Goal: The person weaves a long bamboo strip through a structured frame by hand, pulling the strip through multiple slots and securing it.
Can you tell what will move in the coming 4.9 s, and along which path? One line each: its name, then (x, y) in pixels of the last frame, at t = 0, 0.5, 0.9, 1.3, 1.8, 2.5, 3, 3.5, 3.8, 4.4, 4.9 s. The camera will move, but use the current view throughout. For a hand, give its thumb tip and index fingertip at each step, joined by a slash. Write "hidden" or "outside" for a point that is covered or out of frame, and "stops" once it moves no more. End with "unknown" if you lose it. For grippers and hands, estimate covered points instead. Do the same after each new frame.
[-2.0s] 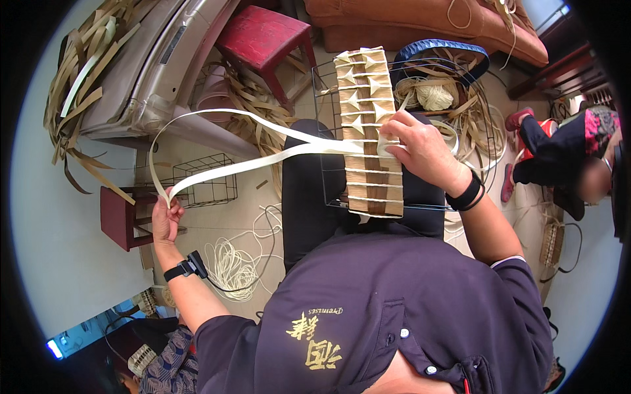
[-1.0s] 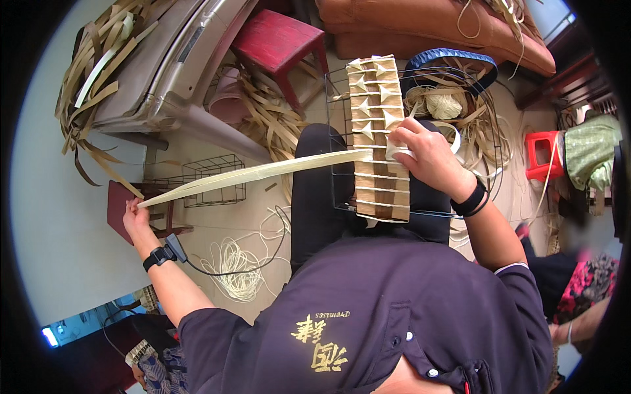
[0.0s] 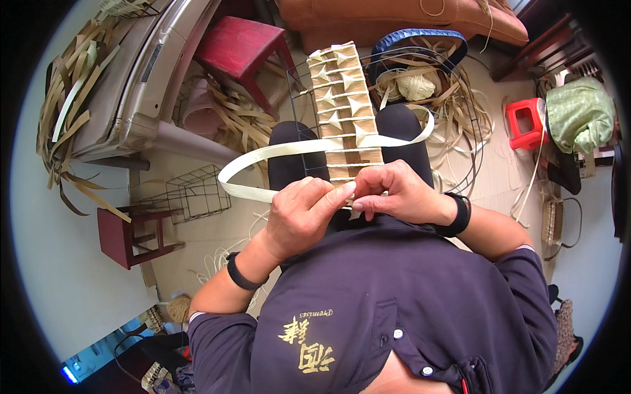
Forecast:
long cream bamboo strip: (232, 169) (240, 165) (241, 158) (247, 152) (254, 150) (257, 150) (250, 152) stops
left hand: (336, 201)/(353, 185) (321, 184)/(332, 179) (310, 172)/(331, 161) (313, 167)/(332, 160) (321, 168)/(337, 161) (328, 169)/(341, 159) (330, 159)/(329, 155) (334, 159)/(336, 155) (331, 160)/(331, 150) (319, 165)/(310, 161) (340, 158)/(338, 156)
right hand: (354, 207)/(351, 205) (375, 189)/(372, 177) (375, 184)/(370, 166) stops

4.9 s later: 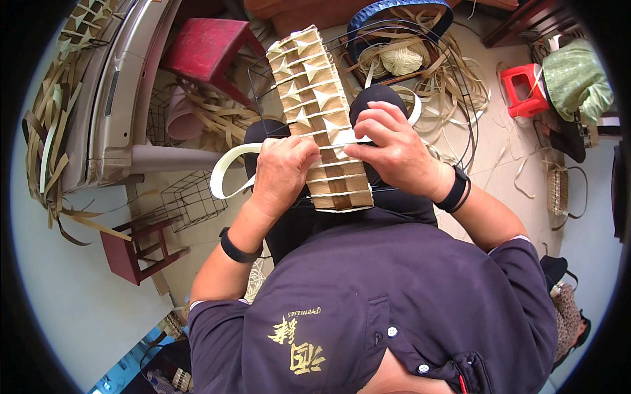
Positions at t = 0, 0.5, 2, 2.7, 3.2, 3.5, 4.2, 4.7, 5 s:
long cream bamboo strip: (221, 165) (226, 166) (439, 140) (372, 147) (376, 161) (372, 158) (356, 153) (374, 152) (377, 152)
left hand: (316, 155)/(313, 153) (311, 171)/(312, 153) (299, 144)/(296, 143) (307, 146)/(301, 144) (321, 149)/(305, 146) (320, 143)/(309, 148) (301, 146)/(295, 150) (272, 156)/(268, 160) (291, 147)/(282, 146)
right hand: (365, 157)/(355, 150) (361, 166)/(354, 153) (354, 150)/(371, 138) (383, 151)/(400, 153) (407, 160)/(422, 165) (369, 134)/(378, 132) (359, 140)/(365, 126) (407, 121)/(405, 127) (401, 123)/(398, 128)

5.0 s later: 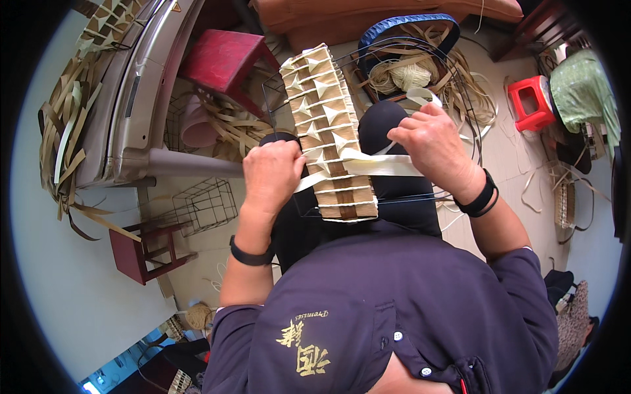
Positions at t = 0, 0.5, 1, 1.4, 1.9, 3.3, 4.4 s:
wire basket frame with woven panel: (328, 133) (329, 134) (329, 134) (328, 134) (328, 134) (330, 133) (345, 127)
long cream bamboo strip: (383, 165) (388, 165) (386, 165) (394, 166) (396, 166) (367, 165) (504, 171)
left hand: (301, 159)/(293, 158) (304, 156)/(293, 152) (296, 163)/(285, 150) (236, 184)/(227, 184) (236, 177)/(229, 182) (312, 169)/(316, 157) (410, 164)/(411, 154)
right hand: (405, 138)/(403, 143) (415, 125)/(411, 124) (418, 132)/(418, 133) (456, 114)/(449, 110) (443, 123)/(440, 121) (379, 167)/(396, 160) (580, 193)/(581, 189)

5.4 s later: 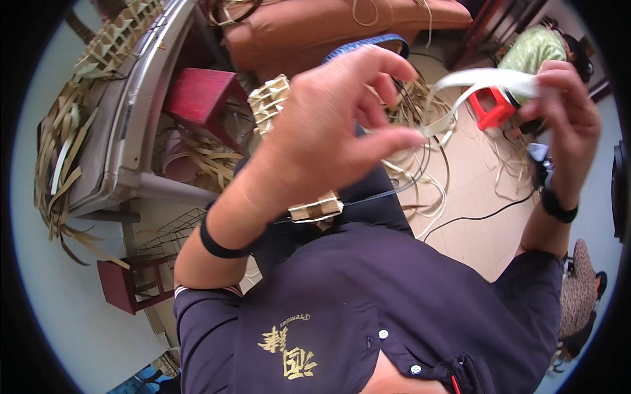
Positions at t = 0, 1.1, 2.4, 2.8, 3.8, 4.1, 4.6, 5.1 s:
wire basket frame with woven panel: (276, 113) (287, 153) (289, 154) (291, 152) (287, 153) (280, 156) (286, 153) (289, 152)
long cream bamboo strip: (478, 77) (329, 166) (373, 130) (381, 128) (251, 230) (251, 238) (270, 201) (287, 194)
left hand: (411, 140)/(406, 78) (296, 202)/(291, 196) (289, 196)/(285, 195) (284, 197)/(278, 201) (190, 261)/(188, 261) (193, 272)/(194, 273) (261, 193)/(256, 197) (287, 182)/(280, 184)
right hand: (545, 93)/(537, 76) (343, 174)/(348, 173) (320, 185)/(323, 181) (360, 183)/(335, 172) (330, 184)/(310, 173) (319, 189)/(304, 179) (322, 184)/(311, 173) (319, 171)/(319, 163)

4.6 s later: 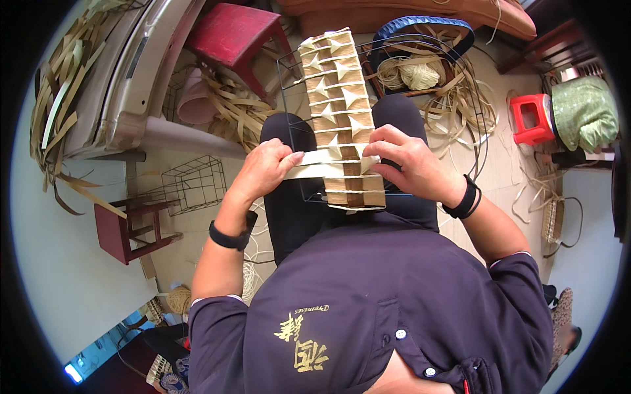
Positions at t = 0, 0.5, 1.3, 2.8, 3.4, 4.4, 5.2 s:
long cream bamboo strip: (308, 170) (331, 168) (302, 169) (293, 171) (287, 175) (295, 168) (257, 183)
left hand: (296, 156)/(287, 158) (333, 153)/(324, 153) (276, 155)/(274, 154) (227, 154)/(220, 139) (229, 185)/(226, 189) (273, 180)/(271, 165) (210, 162)/(214, 154)
right hand: (376, 168)/(369, 154) (377, 152)/(380, 144) (427, 137)/(433, 144) (511, 132)/(511, 132) (481, 119)/(481, 115) (372, 161)/(362, 155) (370, 159)/(360, 153)

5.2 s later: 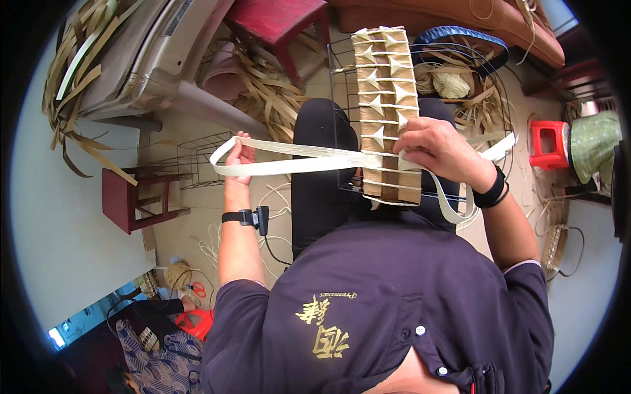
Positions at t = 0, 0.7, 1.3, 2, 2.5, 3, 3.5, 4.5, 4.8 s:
long cream bamboo strip: (286, 165) (287, 161) (283, 159) (294, 151) (273, 159) (253, 150) (319, 186) (290, 161) (287, 158)
left hand: (234, 138)/(239, 131) (215, 142)/(213, 135) (183, 156)/(182, 149) (226, 149)/(224, 145) (179, 167)/(181, 157) (119, 162)/(112, 161) (399, 209)/(429, 209) (362, 197)/(376, 188) (356, 180)/(363, 173)
right hand: (410, 157)/(401, 149) (408, 154)/(401, 150) (430, 190)/(438, 180) (482, 171)/(489, 176) (449, 170)/(450, 168) (466, 175)/(465, 142) (393, 213)/(389, 185) (411, 186)/(413, 185) (421, 186)/(423, 185)

